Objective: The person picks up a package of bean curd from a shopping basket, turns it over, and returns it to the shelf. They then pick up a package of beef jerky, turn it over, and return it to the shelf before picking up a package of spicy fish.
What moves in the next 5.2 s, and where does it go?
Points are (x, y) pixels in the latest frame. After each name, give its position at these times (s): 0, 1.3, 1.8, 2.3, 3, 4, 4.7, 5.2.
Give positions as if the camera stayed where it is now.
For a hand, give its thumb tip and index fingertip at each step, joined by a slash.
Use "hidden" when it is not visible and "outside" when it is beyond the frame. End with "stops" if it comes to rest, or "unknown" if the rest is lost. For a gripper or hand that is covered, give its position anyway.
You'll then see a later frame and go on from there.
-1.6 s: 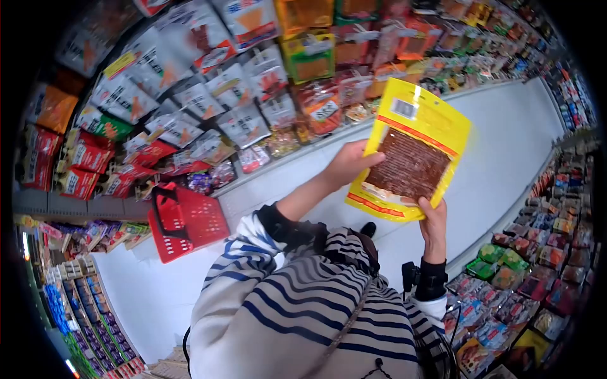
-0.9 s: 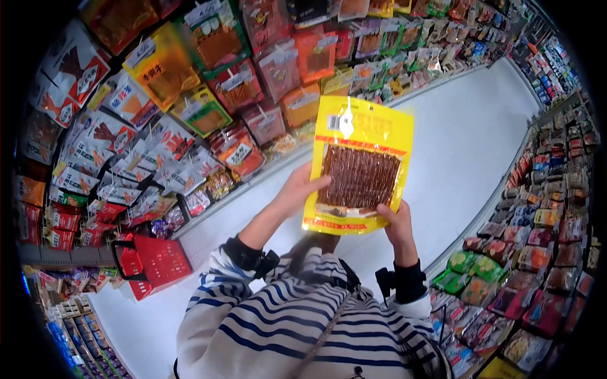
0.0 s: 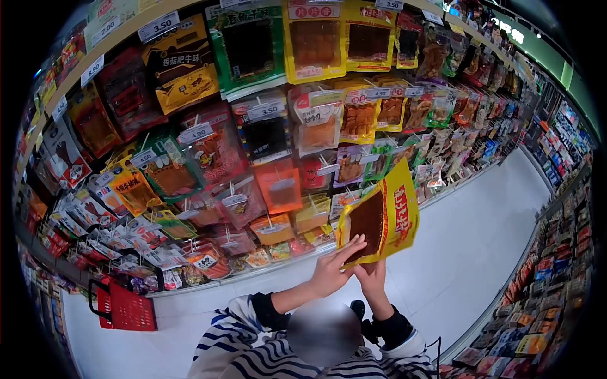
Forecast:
yellow package of bean curd strips: (377, 218) (423, 195) (423, 201) (426, 201) (404, 192) (381, 107) (387, 50) (381, 38)
left hand: (355, 263)/(362, 241) (403, 218)/(397, 205) (407, 222)/(398, 207) (408, 225)/(401, 209) (392, 211)/(383, 198) (371, 125)/(367, 123) (381, 58)/(375, 53) (370, 48)/(363, 41)
right hand: (353, 268)/(371, 237) (443, 201)/(436, 197) (446, 203)/(437, 202) (449, 203)/(439, 201) (426, 193)/(417, 192) (421, 70)/(409, 61) (389, 21)/(384, 16) (389, 10)/(385, 6)

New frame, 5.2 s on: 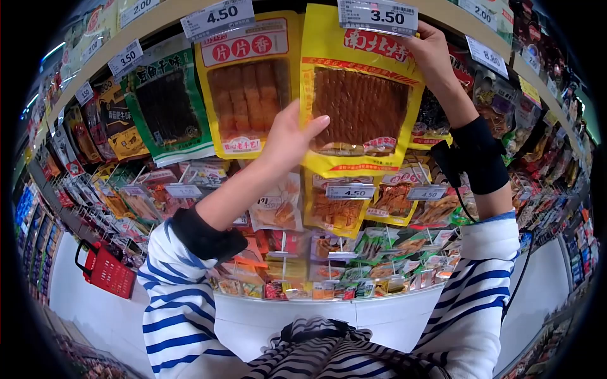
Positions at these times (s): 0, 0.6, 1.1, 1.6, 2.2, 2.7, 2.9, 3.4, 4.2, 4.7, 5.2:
yellow package of bean curd strips: (361, 97) (345, 82) (352, 86) (350, 88) (355, 91) (354, 97) (354, 96) (355, 96) (356, 94) (355, 88) (356, 89)
left hand: (326, 119)/(324, 102) (311, 102)/(308, 87) (316, 106)/(315, 94) (314, 108)/(314, 96) (314, 109)/(315, 96) (310, 106)/(314, 95) (312, 108)/(315, 96) (312, 109)/(316, 96) (314, 110)/(317, 97) (316, 108)/(319, 102) (318, 109)/(320, 104)
right hand: (392, 33)/(387, 27) (389, 25)/(384, 23) (394, 26)/(393, 35) (388, 29)/(395, 34) (422, 55)/(406, 53) (398, 98)/(405, 80) (403, 96)/(402, 82) (399, 92)/(384, 84) (386, 98)/(385, 85) (390, 77)/(384, 75) (422, 74)/(417, 71)

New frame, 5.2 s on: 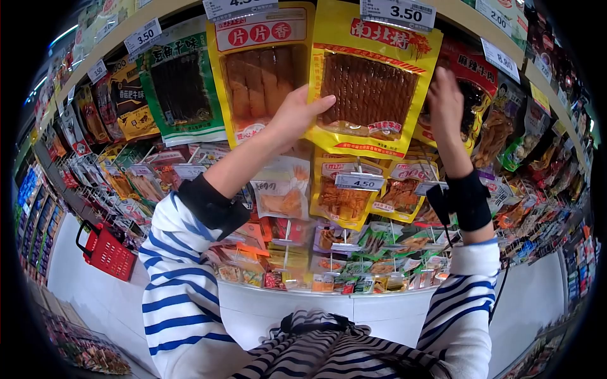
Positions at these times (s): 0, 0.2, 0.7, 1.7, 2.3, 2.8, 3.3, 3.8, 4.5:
left hand: (334, 97)/(336, 92) (330, 95)/(334, 91) (328, 96)/(329, 93) (271, 154)/(256, 124) (249, 238)/(244, 220) (251, 255)/(250, 242) (256, 277)/(254, 264) (229, 318)/(224, 308) (157, 282)/(159, 275)
right hand: (437, 71)/(432, 68) (441, 91)/(445, 82) (401, 115)/(399, 112) (436, 161)/(434, 143) (355, 245)/(347, 235) (341, 267)/(333, 264) (349, 287)/(343, 284) (319, 309)/(312, 308) (231, 252)/(229, 246)

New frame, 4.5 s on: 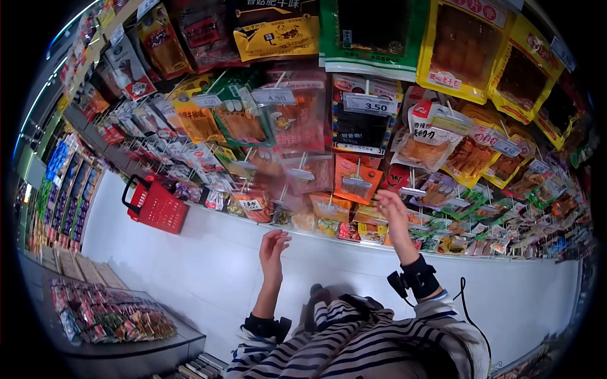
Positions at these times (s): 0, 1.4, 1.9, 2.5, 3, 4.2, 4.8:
black pickled-pepper snack package: (361, 121) (360, 128) (365, 133) stops
left hand: (282, 239)/(281, 231) (340, 115)/(339, 110) (342, 120)/(343, 113) (343, 116)/(343, 111) (343, 116)/(343, 109) (337, 110)/(339, 103) (334, 108)/(333, 101)
right hand: (387, 200)/(380, 193) (395, 130)/(399, 121) (403, 120)/(398, 115) (398, 117)/(394, 114) (397, 114)/(393, 110) (386, 139)/(391, 136) (387, 133)/(389, 130)

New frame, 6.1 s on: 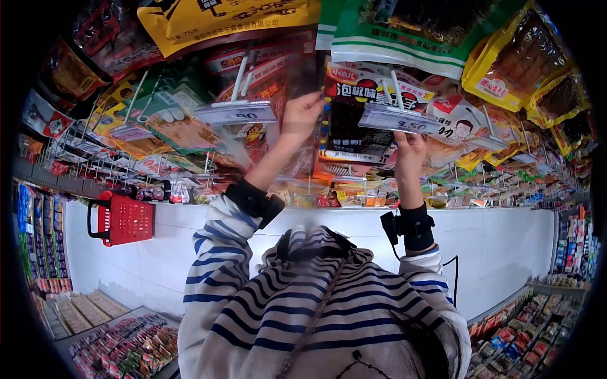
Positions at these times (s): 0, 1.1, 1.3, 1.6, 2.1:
black pickled-pepper snack package: (367, 120) (334, 123) stops
left hand: (325, 101)/(328, 93) (244, 170)/(250, 159) (225, 175)/(229, 164) (218, 178)/(219, 168) (207, 202)/(206, 191)
right hand: (397, 130)/(399, 123) (352, 176)/(352, 160) (331, 180)/(329, 166) (306, 188)/(305, 178) (305, 205)/(301, 193)

